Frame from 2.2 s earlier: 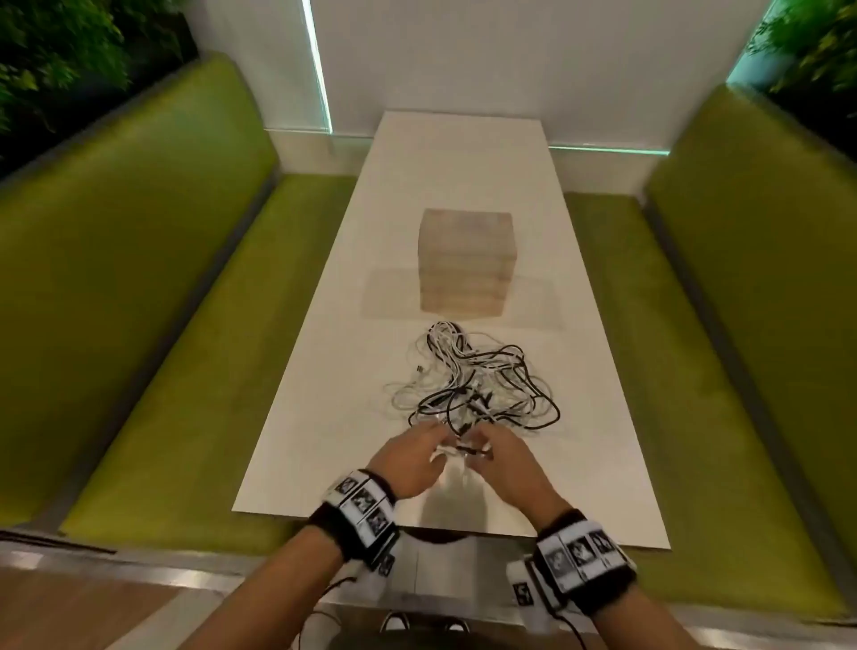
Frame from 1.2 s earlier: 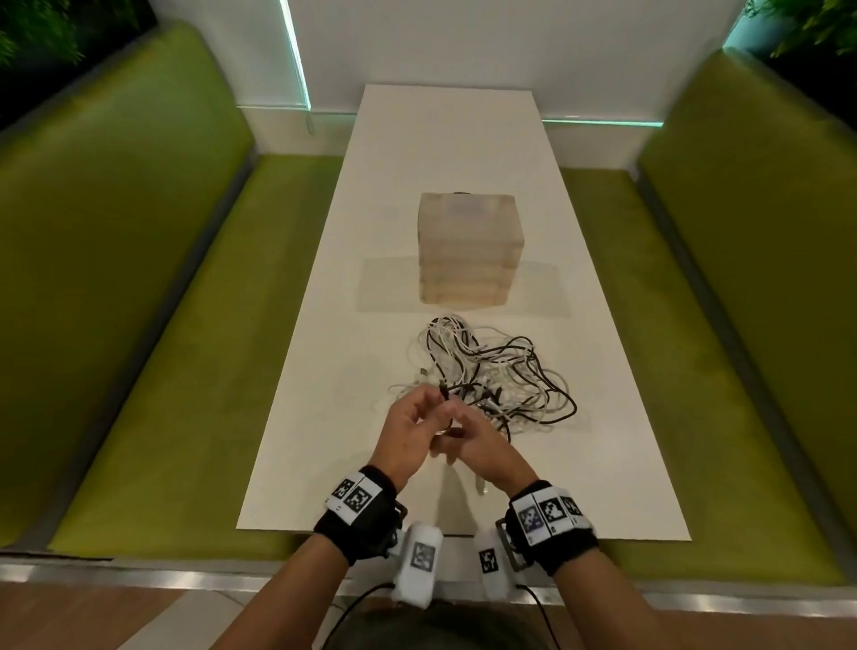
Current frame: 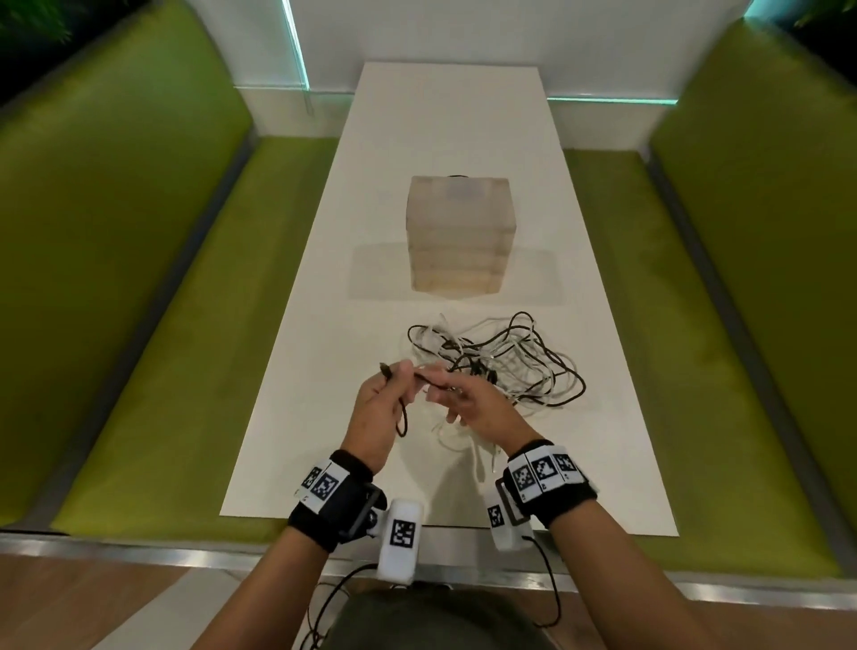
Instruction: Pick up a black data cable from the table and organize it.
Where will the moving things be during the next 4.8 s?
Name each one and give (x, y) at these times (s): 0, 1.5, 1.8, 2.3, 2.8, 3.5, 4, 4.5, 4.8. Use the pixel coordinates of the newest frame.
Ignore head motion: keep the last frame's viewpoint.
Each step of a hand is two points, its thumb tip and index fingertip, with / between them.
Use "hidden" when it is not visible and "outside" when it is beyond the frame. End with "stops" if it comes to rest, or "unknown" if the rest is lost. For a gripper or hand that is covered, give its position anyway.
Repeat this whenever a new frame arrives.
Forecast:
black data cable: (403, 402) (413, 407) (343, 374) (427, 402) (417, 378) (389, 411) (453, 377) (414, 367) (385, 362)
tangle of black and white cables: (498, 359) (498, 359) (498, 359) (498, 359) (498, 359) (498, 359) (485, 343) stops
left hand: (410, 363)/(411, 401) (399, 402)/(429, 376) (360, 346)/(361, 353) (431, 390)/(441, 397) (425, 358)/(419, 354) (411, 385)/(395, 409) (456, 369)/(456, 368) (412, 355)/(418, 358) (379, 344)/(389, 341)
right hand: (430, 394)/(419, 383) (426, 390)/(420, 384) (435, 377)/(424, 379) (441, 382)/(427, 382) (446, 372)/(429, 370) (440, 369)/(432, 365) (447, 370)/(440, 375) (440, 366)/(430, 347) (450, 356)/(431, 336)

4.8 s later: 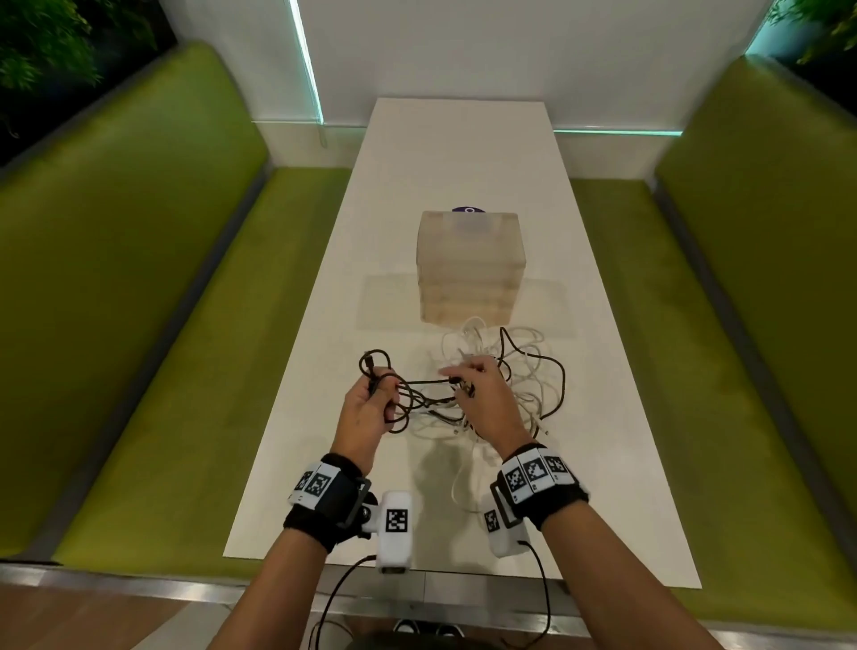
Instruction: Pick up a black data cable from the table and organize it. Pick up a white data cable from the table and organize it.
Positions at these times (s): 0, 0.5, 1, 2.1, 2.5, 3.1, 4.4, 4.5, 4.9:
black data cable: (394, 398) (378, 401) (416, 493) (374, 491) (396, 517) (404, 552) (425, 531) (428, 532) (435, 527)
white data cable: hidden hidden hidden (449, 512) (449, 512) (449, 512) (450, 450) (451, 449) (451, 437)
tangle of black and white cables: (495, 381) (493, 383) (489, 406) stops
left hand: (389, 381)/(399, 379) (376, 382)/(384, 386) (437, 481)/(445, 476) (365, 499)/(368, 441) (394, 517)/(393, 477) (384, 538)/(375, 473) (440, 425)/(464, 429) (442, 425)/(468, 419) (446, 430)/(467, 415)
right hand: (460, 392)/(441, 371) (466, 388)/(453, 379) (424, 457)/(414, 423) (442, 624)/(437, 610) (484, 486)/(472, 459) (478, 583)/(476, 583) (456, 439)/(454, 424) (452, 426)/(457, 409) (451, 422)/(466, 416)

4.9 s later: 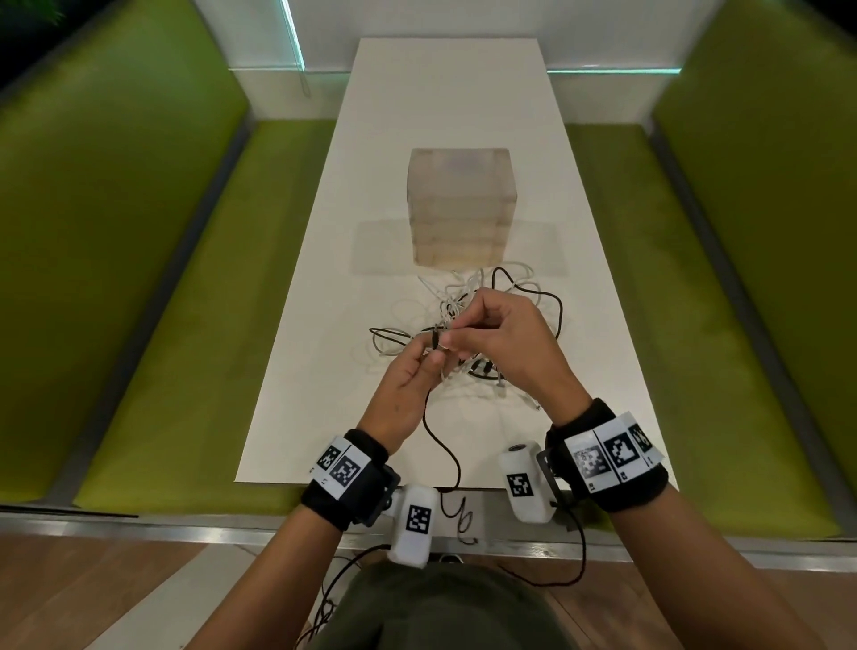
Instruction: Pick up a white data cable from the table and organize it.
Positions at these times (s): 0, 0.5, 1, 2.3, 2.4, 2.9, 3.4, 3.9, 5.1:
black data cable: (433, 436) (432, 411) (333, 372) (377, 389) (378, 385) (363, 372) (370, 419) (361, 413) (389, 419)
white data cable: (445, 348) (423, 355) (345, 323) (390, 307) (391, 304) (361, 309) (415, 357) (392, 411) (421, 421)
left hand: (440, 348)/(459, 335) (399, 316)/(418, 327) (284, 252)/(310, 264) (352, 283)/(366, 297) (356, 280)/(370, 294) (334, 269)/(349, 283) (416, 324)/(421, 350) (353, 302)/(373, 309) (402, 331)/(417, 350)
right hand: (445, 339)/(459, 333) (425, 385)/(414, 374) (453, 320)/(452, 346) (438, 334)/(443, 322) (434, 332)/(447, 320) (467, 337)/(443, 305) (433, 337)/(416, 263) (448, 443)/(436, 416) (540, 352)/(541, 350)

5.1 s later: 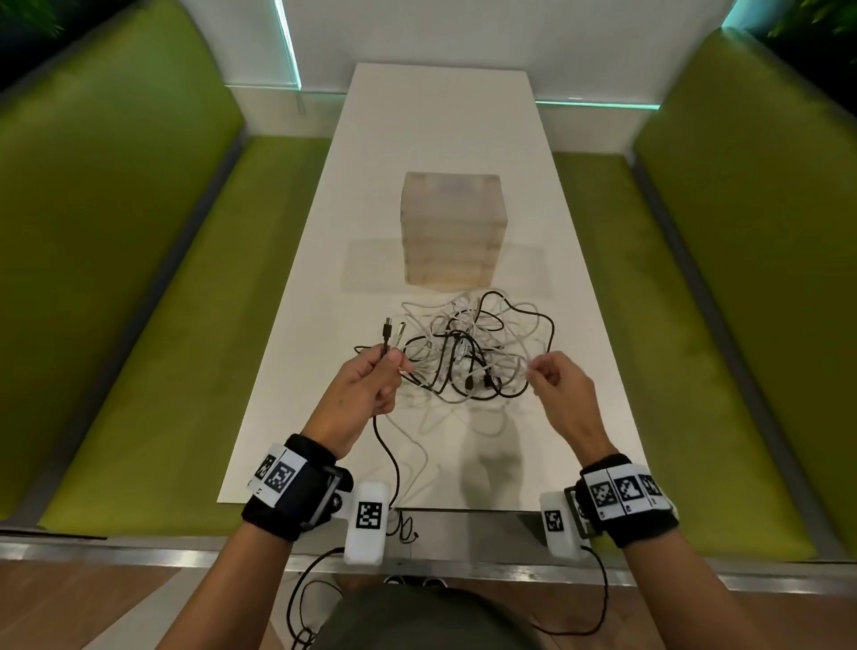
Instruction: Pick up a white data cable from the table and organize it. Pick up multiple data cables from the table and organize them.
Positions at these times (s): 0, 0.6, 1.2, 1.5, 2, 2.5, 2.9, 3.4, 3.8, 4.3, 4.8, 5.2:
black data cable: (380, 440) (439, 409) (441, 396) (454, 385) (391, 410) (423, 410) (408, 405) (422, 416) (410, 409) (361, 403) hidden hidden
white data cable: (412, 442) (456, 420) (470, 414) (483, 406) (405, 415) (454, 426) (426, 417) (413, 418) (402, 419) (388, 420) hidden hidden
tangle of black and white cables: (469, 348) (464, 358) (461, 349) (458, 352) (452, 356) (458, 352) stops
left hand: (395, 351)/(409, 370) (472, 317)/(485, 321) (444, 306)/(461, 314) (436, 270)/(456, 282) (455, 330)/(437, 345) (457, 308)/(456, 336) (401, 293)/(405, 326) (470, 314)/(452, 351) (462, 348)/(453, 359) (379, 292)/(388, 314) (466, 319)/(449, 348) (450, 321)/(451, 337)
right hand: (529, 373)/(529, 371) (479, 306)/(481, 303) (452, 345)/(455, 335) (457, 339)/(453, 345) (476, 338)/(465, 351) (461, 337)/(467, 352) (452, 331)/(457, 336) (462, 351)/(458, 335) (456, 346)/(457, 335) (447, 334)/(459, 332) (457, 338)/(459, 331) (454, 333)/(459, 326)

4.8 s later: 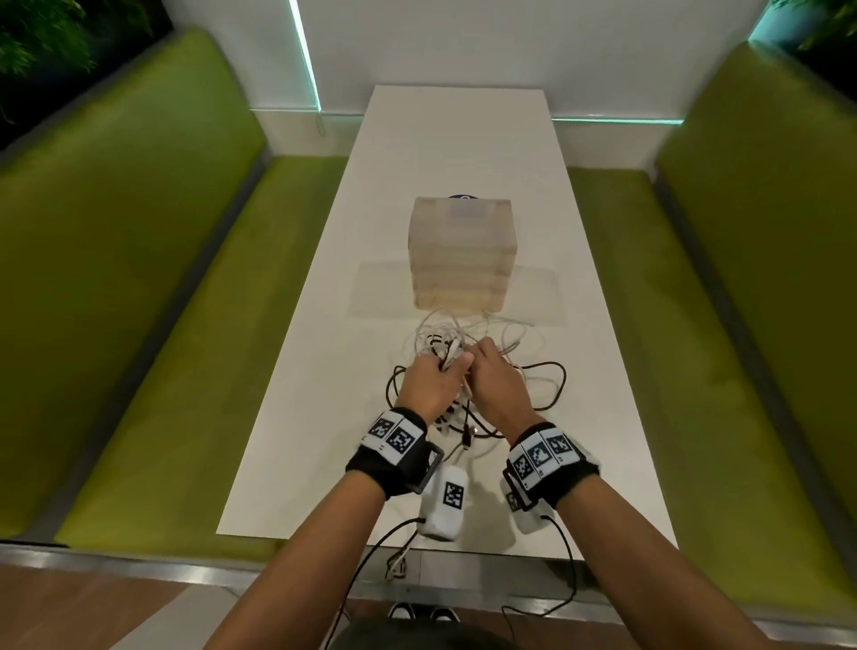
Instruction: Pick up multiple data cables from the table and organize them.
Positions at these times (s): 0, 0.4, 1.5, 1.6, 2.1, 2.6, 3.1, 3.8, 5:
black data cable: hidden hidden (374, 420) (393, 441) (428, 440) (392, 441) (360, 459) (339, 503) (336, 462)
white data cable: hidden hidden hidden hidden hidden (418, 453) (380, 470) (360, 517) (353, 476)
tangle of black and white cables: (469, 378) (465, 378) (460, 378) (460, 377) (467, 377) (461, 382) (456, 383) (448, 394) (459, 392)
left hand: (470, 352)/(452, 382) (454, 354)/(456, 370) (371, 302)/(377, 327) (424, 332)/(423, 359) (458, 353)/(454, 370) (399, 336)/(400, 354) (385, 357)/(391, 374) (400, 406)/(404, 431) (339, 356)/(347, 369)
right hand: (463, 369)/(465, 361) (459, 365)/(465, 357) (470, 354)/(483, 357) (466, 352)/(480, 357) (461, 349)/(475, 354) (473, 371)/(487, 363) (499, 374)/(488, 368) (448, 403)/(432, 367) (447, 521)/(436, 492)

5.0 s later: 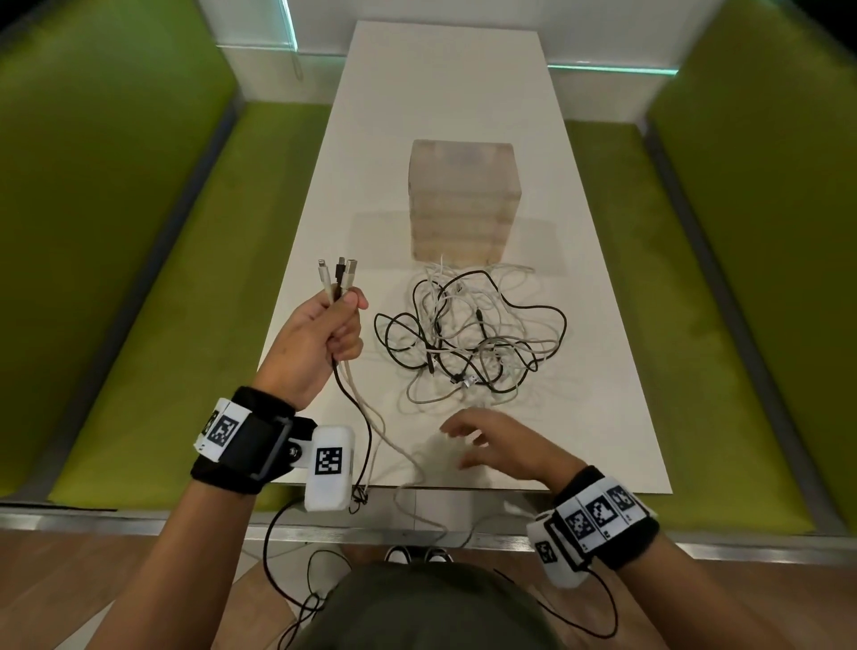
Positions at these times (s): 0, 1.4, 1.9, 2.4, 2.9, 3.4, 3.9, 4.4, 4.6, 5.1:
black data cable: (354, 402) (413, 425) (433, 415) (413, 391) (358, 389) (395, 401) (370, 394) (404, 400) (388, 391) (368, 374)
white data cable: (371, 415) (425, 425) (451, 429) (435, 415) (371, 388) (406, 401) (382, 399) (418, 403) (402, 393) (384, 379)
left hand: (350, 298)/(361, 310) (434, 323)/(452, 327) (442, 326)/(464, 331) (394, 279)/(412, 292) (369, 270)/(389, 290) (439, 287)/(433, 316) (378, 275)/(381, 305) (441, 296)/(428, 327) (402, 283)/(402, 309) (381, 260)/(372, 292)
right hand: (457, 460)/(445, 434) (455, 320)/(450, 313) (454, 307)/(457, 287) (441, 352)/(451, 374) (475, 298)/(475, 320) (476, 308)/(483, 313) (488, 313)/(480, 318) (462, 314)/(471, 321) (452, 317)/(461, 316) (471, 309)/(478, 313)

